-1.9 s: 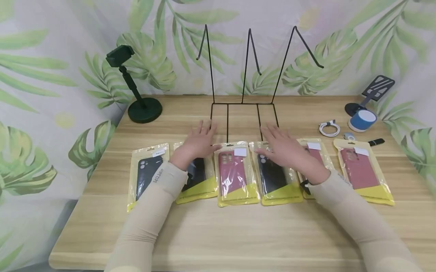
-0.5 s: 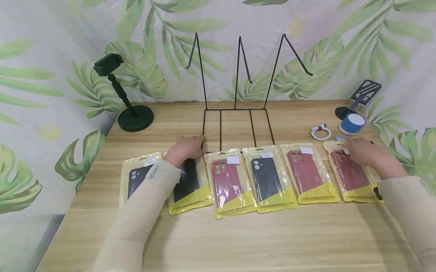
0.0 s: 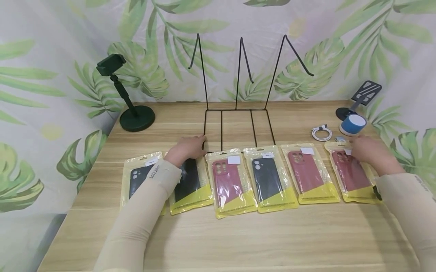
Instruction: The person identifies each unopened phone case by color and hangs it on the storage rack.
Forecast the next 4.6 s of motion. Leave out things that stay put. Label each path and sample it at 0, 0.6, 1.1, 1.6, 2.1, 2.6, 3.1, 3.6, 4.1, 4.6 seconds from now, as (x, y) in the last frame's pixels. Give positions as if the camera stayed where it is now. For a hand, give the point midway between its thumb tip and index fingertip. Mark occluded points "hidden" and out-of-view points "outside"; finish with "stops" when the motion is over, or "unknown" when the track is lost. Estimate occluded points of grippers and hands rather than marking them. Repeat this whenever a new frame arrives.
red phone case in yellow pouch: (352, 172) (353, 168) (353, 160) (329, 130) (306, 108) (301, 102) (291, 88) (283, 77) (278, 71) (279, 71)
right hand: (343, 146) (351, 135) (354, 125) (340, 104) (328, 75) (318, 68) (307, 59) (297, 47) (292, 42) (297, 44)

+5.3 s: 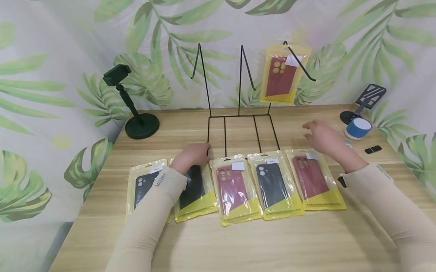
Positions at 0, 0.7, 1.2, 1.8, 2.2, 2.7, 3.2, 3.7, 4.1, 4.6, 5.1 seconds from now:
red phone case in yellow pouch: (313, 179) (313, 180) (314, 182) (318, 180) (320, 176) (318, 156) (304, 113) (297, 107) (292, 96) (286, 86) (282, 82)
right hand: (296, 129) (303, 149) (304, 151) (311, 146) (311, 138) (319, 126) (322, 85) (311, 77) (303, 68) (297, 57) (292, 52)

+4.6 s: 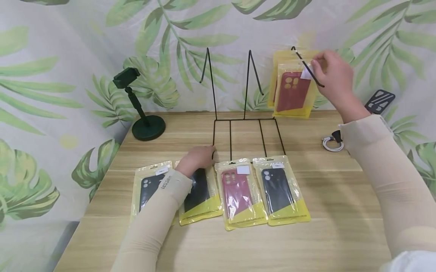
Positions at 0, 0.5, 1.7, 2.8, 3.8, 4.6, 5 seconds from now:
red phone case in yellow pouch: (294, 91) (287, 85) (284, 81) stops
black phone case in yellow pouch: (279, 190) (279, 190) (279, 190) (278, 190) (279, 170) (257, 121) (255, 113)
right hand: (305, 62) (300, 57) (282, 139) (270, 157) (281, 137) (268, 93) (264, 83)

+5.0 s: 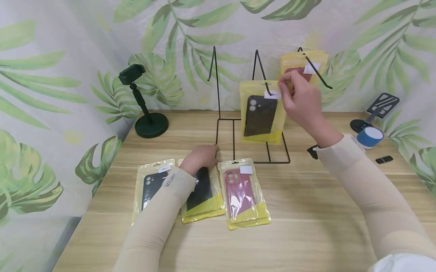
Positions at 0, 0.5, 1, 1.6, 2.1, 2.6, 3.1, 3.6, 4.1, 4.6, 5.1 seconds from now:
black phone case in yellow pouch: (261, 113) (256, 96) (255, 87) stops
pinkish-red phone case in yellow pouch: (242, 193) (242, 193) (242, 193) (242, 193) (242, 193) (242, 193) (242, 193) (244, 189) (253, 184) (291, 151) (314, 121)
right hand: (271, 83) (266, 67) (262, 59) (267, 62) (267, 107) (246, 151) (239, 160) (245, 157) (261, 150) (310, 126) (343, 90)

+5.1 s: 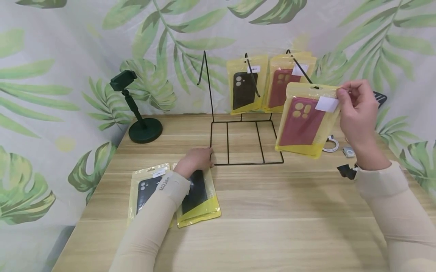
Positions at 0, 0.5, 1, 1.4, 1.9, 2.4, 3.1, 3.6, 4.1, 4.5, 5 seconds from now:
pinkish-red phone case in yellow pouch: (304, 121) (296, 109) (290, 96) (286, 91) stops
black phone case in yellow pouch: (196, 192) (196, 192) (196, 192) (196, 192) (196, 192) (196, 192) (195, 190) (198, 193) (212, 179) (244, 146) (255, 126)
left hand: (206, 157) (206, 157) (206, 157) (205, 157) (206, 157) (206, 156) (173, 166) (175, 161) (197, 143) (222, 118) (237, 93)
right hand: (329, 90) (316, 79) (305, 66) (303, 63) (306, 91) (273, 153) stops

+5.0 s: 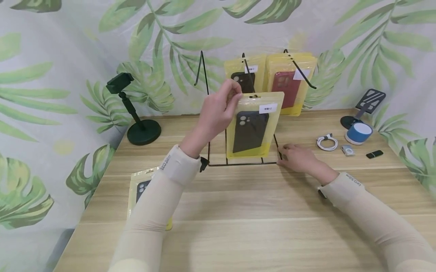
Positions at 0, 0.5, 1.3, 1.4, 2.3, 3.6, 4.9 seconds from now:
black phone case in yellow pouch: (252, 127) (249, 113) (246, 93) stops
black phone case in yellow pouch: (142, 193) (142, 193) (142, 193) (142, 193) (142, 193) (142, 193) (150, 206)
left hand: (232, 94) (231, 83) (227, 66) (227, 65) (211, 100) (161, 162) (129, 178)

